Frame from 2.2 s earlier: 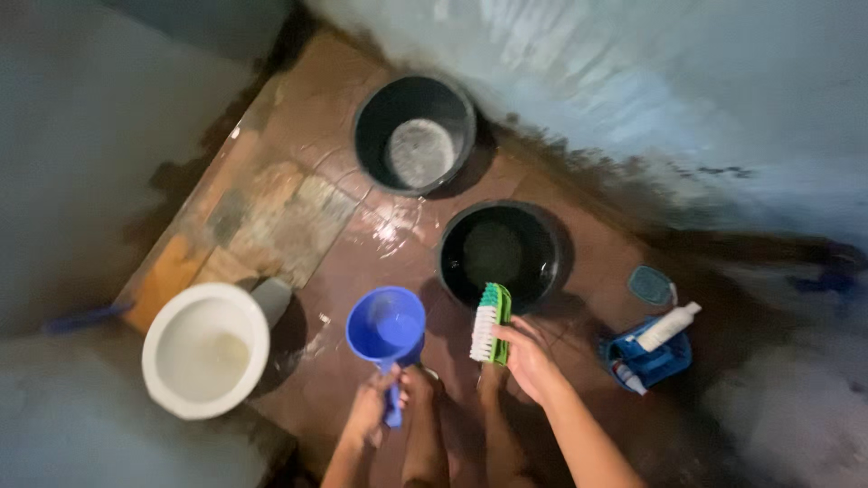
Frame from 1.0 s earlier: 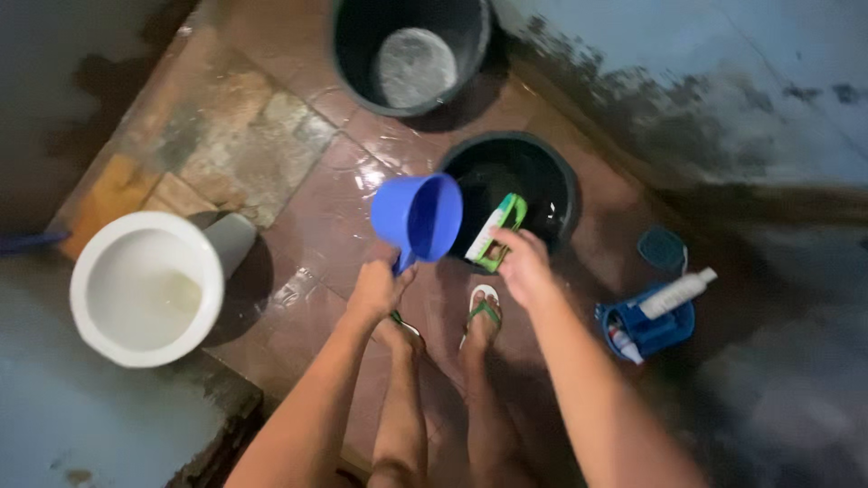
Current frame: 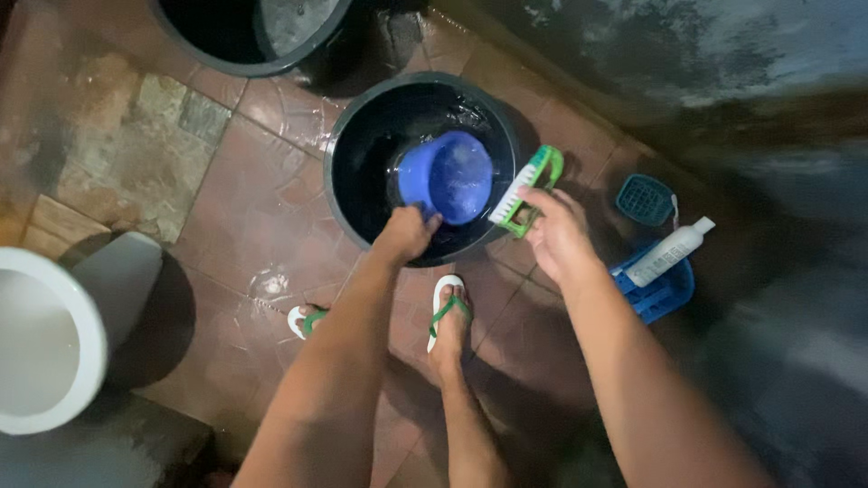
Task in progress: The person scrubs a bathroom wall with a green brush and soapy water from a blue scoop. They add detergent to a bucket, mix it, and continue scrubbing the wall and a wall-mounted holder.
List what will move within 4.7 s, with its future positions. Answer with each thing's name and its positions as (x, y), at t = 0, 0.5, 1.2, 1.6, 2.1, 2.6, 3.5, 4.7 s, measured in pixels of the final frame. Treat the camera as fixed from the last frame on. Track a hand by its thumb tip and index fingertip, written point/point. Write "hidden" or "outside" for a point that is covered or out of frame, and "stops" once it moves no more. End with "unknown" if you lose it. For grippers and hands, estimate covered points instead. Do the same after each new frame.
blue plastic scoop: (446, 179) (390, 203) hidden hidden hidden hidden hidden hidden
green scrub brush: (528, 190) (579, 237) hidden hidden hidden hidden hidden hidden
left hand: (439, 218)/(422, 214) (378, 313)/(368, 322) unknown
right hand: (525, 192)/(524, 184) (599, 253)/(567, 214) unknown

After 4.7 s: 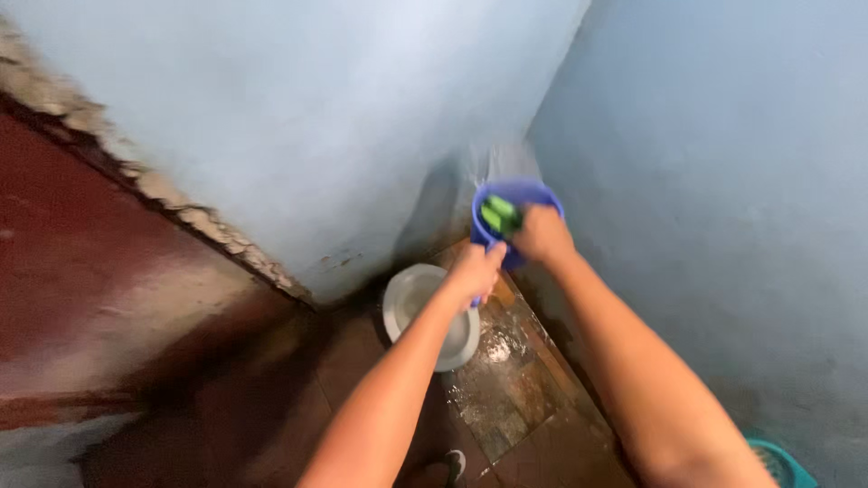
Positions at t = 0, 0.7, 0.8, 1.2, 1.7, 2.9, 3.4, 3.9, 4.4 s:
blue plastic scoop: (515, 221) (490, 306) (493, 347) (418, 193) (414, 237) (319, 215) (177, 170) (205, 176) (207, 167)
green scrub brush: (502, 216) (483, 310) (487, 345) (411, 170) (406, 228) (309, 184) (192, 58) outside outside
left hand: (504, 246)/(497, 275) (487, 340)/(481, 368) (489, 370)/(486, 395) (417, 212)/(418, 239) (411, 257)/(416, 281) (322, 245)/(333, 270) (177, 243)/(188, 243) (153, 238)/(167, 242) (141, 235)/(160, 233)
right hand: (506, 235)/(523, 223) (496, 327)/(502, 309) (499, 357)/(503, 338) (432, 183)/(446, 168) (421, 243)/(424, 222) (333, 216)/(322, 164) (207, 103)/(185, 10) outside (114, 1)/outside

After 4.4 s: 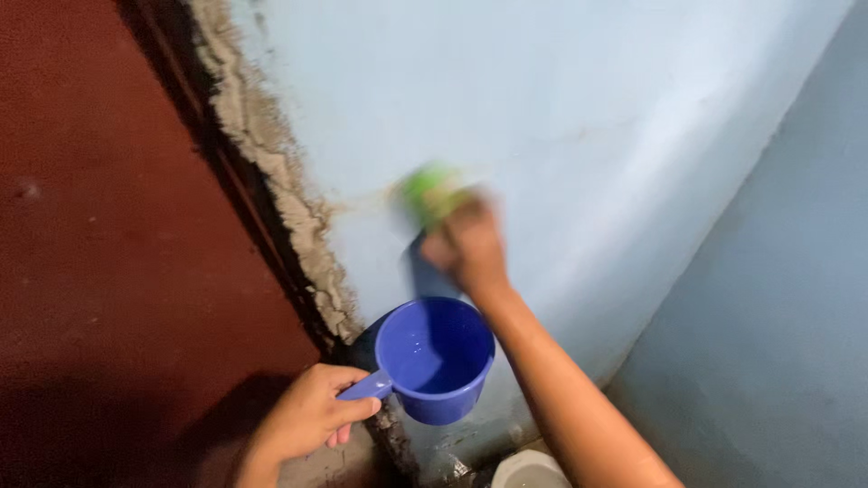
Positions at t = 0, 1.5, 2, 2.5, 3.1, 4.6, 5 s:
blue plastic scoop: (435, 358) outside outside outside hidden hidden outside
green scrub brush: (434, 197) outside outside outside hidden hidden outside
left hand: (374, 405)/(378, 403) outside outside unknown
right hand: (432, 245)/(439, 214) outside outside outside unknown

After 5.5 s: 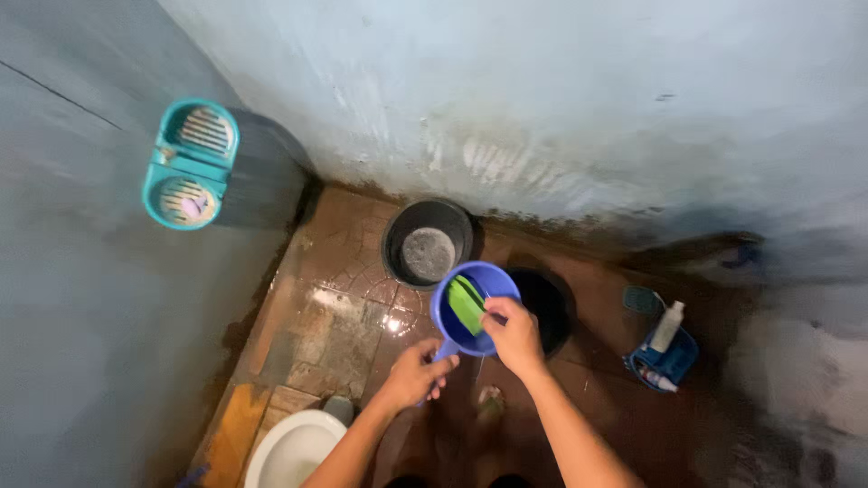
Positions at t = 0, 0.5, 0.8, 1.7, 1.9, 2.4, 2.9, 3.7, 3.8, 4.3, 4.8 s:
blue plastic scoop: (475, 308) (398, 245) (397, 249) (490, 254) (491, 250) (490, 247) (453, 262) (306, 110) (292, 86) (343, 171) (306, 134)
green scrub brush: (468, 305) (396, 247) (397, 250) (487, 251) (503, 254) (521, 254) (465, 246) (309, 111) (299, 69) (346, 173) (307, 128)
black bucket with pale bottom: (429, 244) (429, 244) (428, 203) (433, 253) stops
left hand: (457, 357)/(453, 358) (403, 278)/(405, 281) (400, 276)/(401, 279) (479, 277)/(477, 277) (492, 271)/(486, 270) (486, 267)/(481, 266) (445, 295)/(443, 297) (304, 153)/(311, 183) (291, 125)/(298, 157) (340, 201)/(341, 225) (318, 190)/(319, 196)
right hand: (484, 313)/(487, 302) (452, 246)/(455, 249) (442, 249)/(446, 250) (482, 261)/(490, 243) (503, 252)/(504, 247) (528, 252)/(524, 250) (467, 243)/(465, 239) (332, 130)/(323, 114) (318, 95)/(311, 76) (355, 187)/(357, 168) (320, 152)/(313, 120)

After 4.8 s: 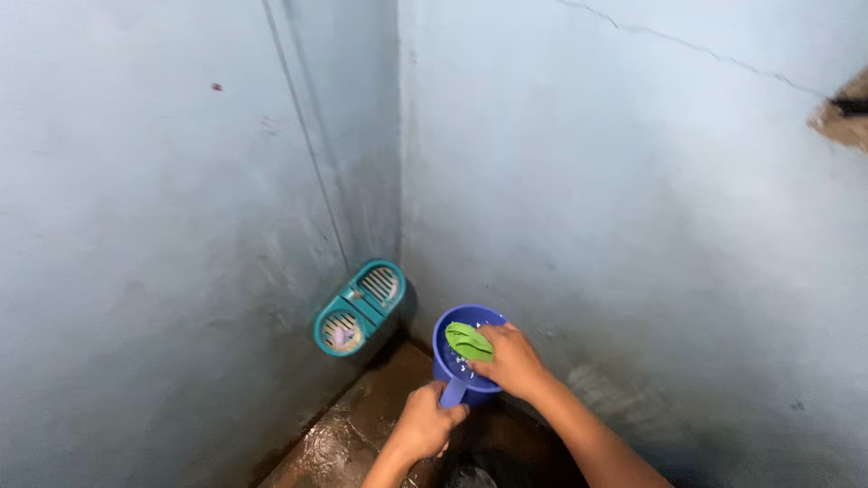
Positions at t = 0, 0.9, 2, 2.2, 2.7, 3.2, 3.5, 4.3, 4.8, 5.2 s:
blue plastic scoop: (472, 351) (419, 207) (322, 263) (301, 289) (321, 410) (177, 355) (81, 370) (103, 390) (106, 434) (82, 442)
green scrub brush: (469, 342) (408, 190) (303, 225) (290, 262) (323, 409) (204, 304) (164, 226) (158, 240) (60, 245) (44, 238)
left hand: (463, 406)/(457, 407) (415, 227)/(418, 247) (309, 260)/(313, 276) (300, 296)/(306, 313) (333, 459)/(334, 466) (186, 427)/(198, 419) (80, 457)/(99, 449) outside/(89, 476) outside outside
right hand: (471, 367)/(477, 338) (420, 211)/(417, 181) (323, 247)/(314, 219) (304, 278)/(296, 245) (330, 430)/(333, 393) (184, 324)/(215, 272) (143, 237)/(181, 194) (123, 247)/(158, 214) (65, 270)/(102, 231) (72, 275)/(55, 230)

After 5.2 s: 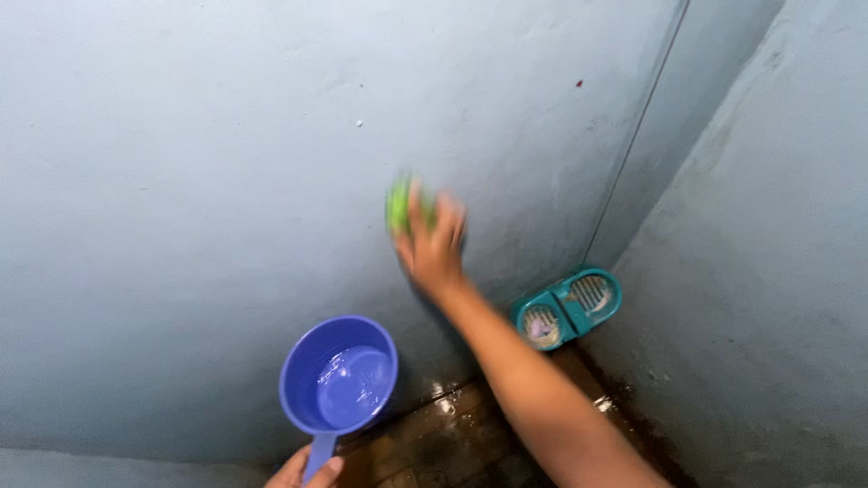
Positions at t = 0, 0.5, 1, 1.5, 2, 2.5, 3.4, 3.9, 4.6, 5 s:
blue plastic scoop: (339, 375) (403, 448) outside outside outside outside outside outside outside outside
green scrub brush: (408, 207) (509, 394) outside outside outside outside outside outside outside outside
left hand: (334, 457)/(327, 444) outside outside outside outside outside outside outside outside outside
right hand: (407, 242)/(424, 205) (498, 413)/(514, 362) outside/(511, 477) outside outside outside outside outside outside outside

